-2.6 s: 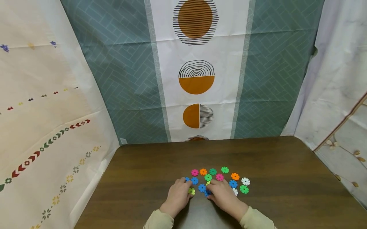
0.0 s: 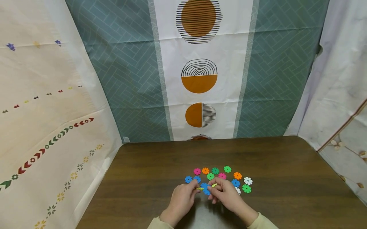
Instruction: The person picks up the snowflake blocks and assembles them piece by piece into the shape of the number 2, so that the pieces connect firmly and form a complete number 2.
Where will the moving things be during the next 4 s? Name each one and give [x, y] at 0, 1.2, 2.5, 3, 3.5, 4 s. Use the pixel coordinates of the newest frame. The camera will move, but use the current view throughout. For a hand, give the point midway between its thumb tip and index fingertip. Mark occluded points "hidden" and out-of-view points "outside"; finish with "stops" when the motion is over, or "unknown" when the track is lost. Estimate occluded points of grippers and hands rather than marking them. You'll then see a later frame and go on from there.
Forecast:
yellow snowflake block: [200, 189] [201, 190] [194, 194] stops
blue snowflake block: [207, 191] [208, 192] [201, 192] stops

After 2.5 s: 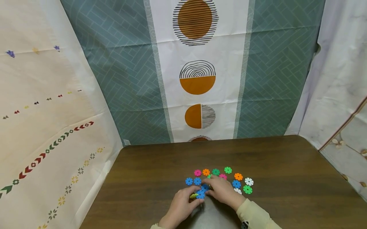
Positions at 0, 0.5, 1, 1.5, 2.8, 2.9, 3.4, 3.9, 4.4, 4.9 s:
yellow snowflake block: [194, 195] [193, 195] [193, 194] [195, 194] [198, 198] [198, 197] [195, 196] [191, 198] [188, 199] [187, 198]
blue snowflake block: [201, 194] [200, 194] [199, 192] [201, 193] [203, 198] [203, 197] [201, 196] [196, 196] [193, 197] [191, 194]
blue snowflake block: [205, 188] [207, 191] [209, 192] [209, 190] [208, 195] [208, 194] [206, 192] [201, 193] [199, 193] [196, 191]
left hand: [201, 195] [200, 195] [200, 194] [202, 194] [205, 202] [205, 201] [206, 197] [200, 197] [198, 197] [196, 193]
right hand: [201, 189] [205, 194] [208, 193] [210, 193] [207, 198] [207, 198] [205, 195] [203, 188] [194, 182] [198, 185]

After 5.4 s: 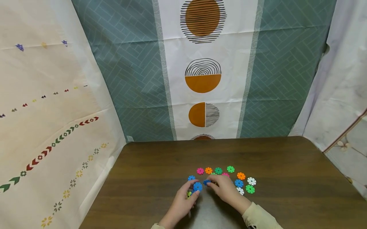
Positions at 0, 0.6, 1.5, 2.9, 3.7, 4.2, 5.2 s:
yellow snowflake block: [189, 194] [191, 194] hidden [189, 206] [189, 211] [190, 209] [195, 208]
blue snowflake block: [197, 187] [201, 187] [201, 188] [189, 189] [188, 193] [189, 191] [194, 191]
blue snowflake block: [207, 182] [209, 187] [207, 188] [196, 187] [197, 191] [197, 189] [201, 191]
blue snowflake block: [192, 179] [192, 179] [192, 179] [192, 179] [194, 182] [201, 183] [208, 188]
left hand: [197, 186] [199, 187] [200, 189] [193, 190] [193, 193] [193, 191] [200, 191]
right hand: [204, 185] [207, 189] [205, 192] [199, 182] [192, 183] [197, 185] [205, 188]

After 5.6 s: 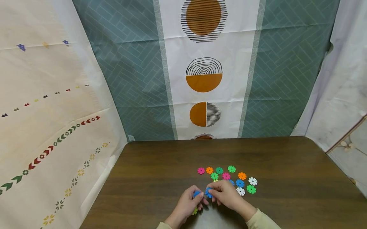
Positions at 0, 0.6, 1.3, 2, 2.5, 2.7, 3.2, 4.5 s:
yellow snowflake block: [195, 211] [193, 213] [190, 215] [194, 215] [195, 214] [196, 216] [196, 218] [195, 220]
blue snowflake block: [197, 194] hidden hidden [194, 202] [194, 200] [195, 202] [197, 204] [192, 207]
blue snowflake block: [209, 192] [206, 191] [201, 190] [198, 188] [199, 186] [200, 188] [202, 189] [192, 189]
green snowflake block: [214, 176] [214, 176] [214, 176] [212, 179] [208, 184] [207, 185] [207, 188] [200, 187]
left hand: [201, 195] [205, 192] [199, 192] [197, 190] [197, 188] [199, 189] [201, 192] [196, 190]
right hand: [205, 192] [206, 186] [211, 177] [210, 179] [207, 185] [207, 186] [207, 189] [206, 173]

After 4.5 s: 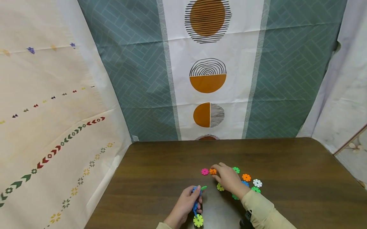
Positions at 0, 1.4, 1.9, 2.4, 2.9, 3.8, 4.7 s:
blue snowflake block: [196, 190] [196, 189] [198, 190] [200, 192] [198, 194] [195, 198] [195, 198]
orange snowflake block: [213, 171] [215, 182] [212, 186] [212, 189] [210, 190] [203, 187] [202, 187]
pink snowflake block: [205, 172] [205, 172] [205, 172] [205, 172] [205, 172] [204, 172] [214, 180]
left hand: [200, 191] [200, 190] [202, 191] [205, 193] [208, 191] [202, 190] [201, 190]
right hand: [210, 174] [212, 181] [209, 185] [210, 188] [207, 187] [203, 175] [211, 183]

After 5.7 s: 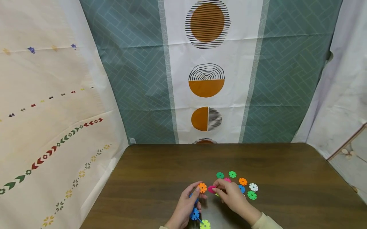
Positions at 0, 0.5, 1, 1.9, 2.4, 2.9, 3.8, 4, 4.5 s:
yellow snowflake block: [205, 225] [206, 226] [207, 227] [207, 227] [207, 227] [206, 227] [210, 228] stops
blue snowflake block: [200, 220] [201, 222] [202, 223] [201, 221] [201, 223] [200, 223] [204, 226] [204, 226] [206, 228]
blue snowflake block: [195, 214] [195, 216] [198, 217] [196, 215] [196, 217] [195, 217] [198, 220] [198, 221] [200, 224]
blue snowflake block: hidden hidden hidden [197, 208] [196, 208] hidden hidden hidden [198, 216]
blue snowflake block: [193, 198] [196, 199] hidden hidden [197, 202] hidden hidden hidden [198, 209]
left hand: [200, 185] [202, 187] [204, 189] [206, 191] [202, 191] [204, 191] [208, 193] [208, 194] [209, 191]

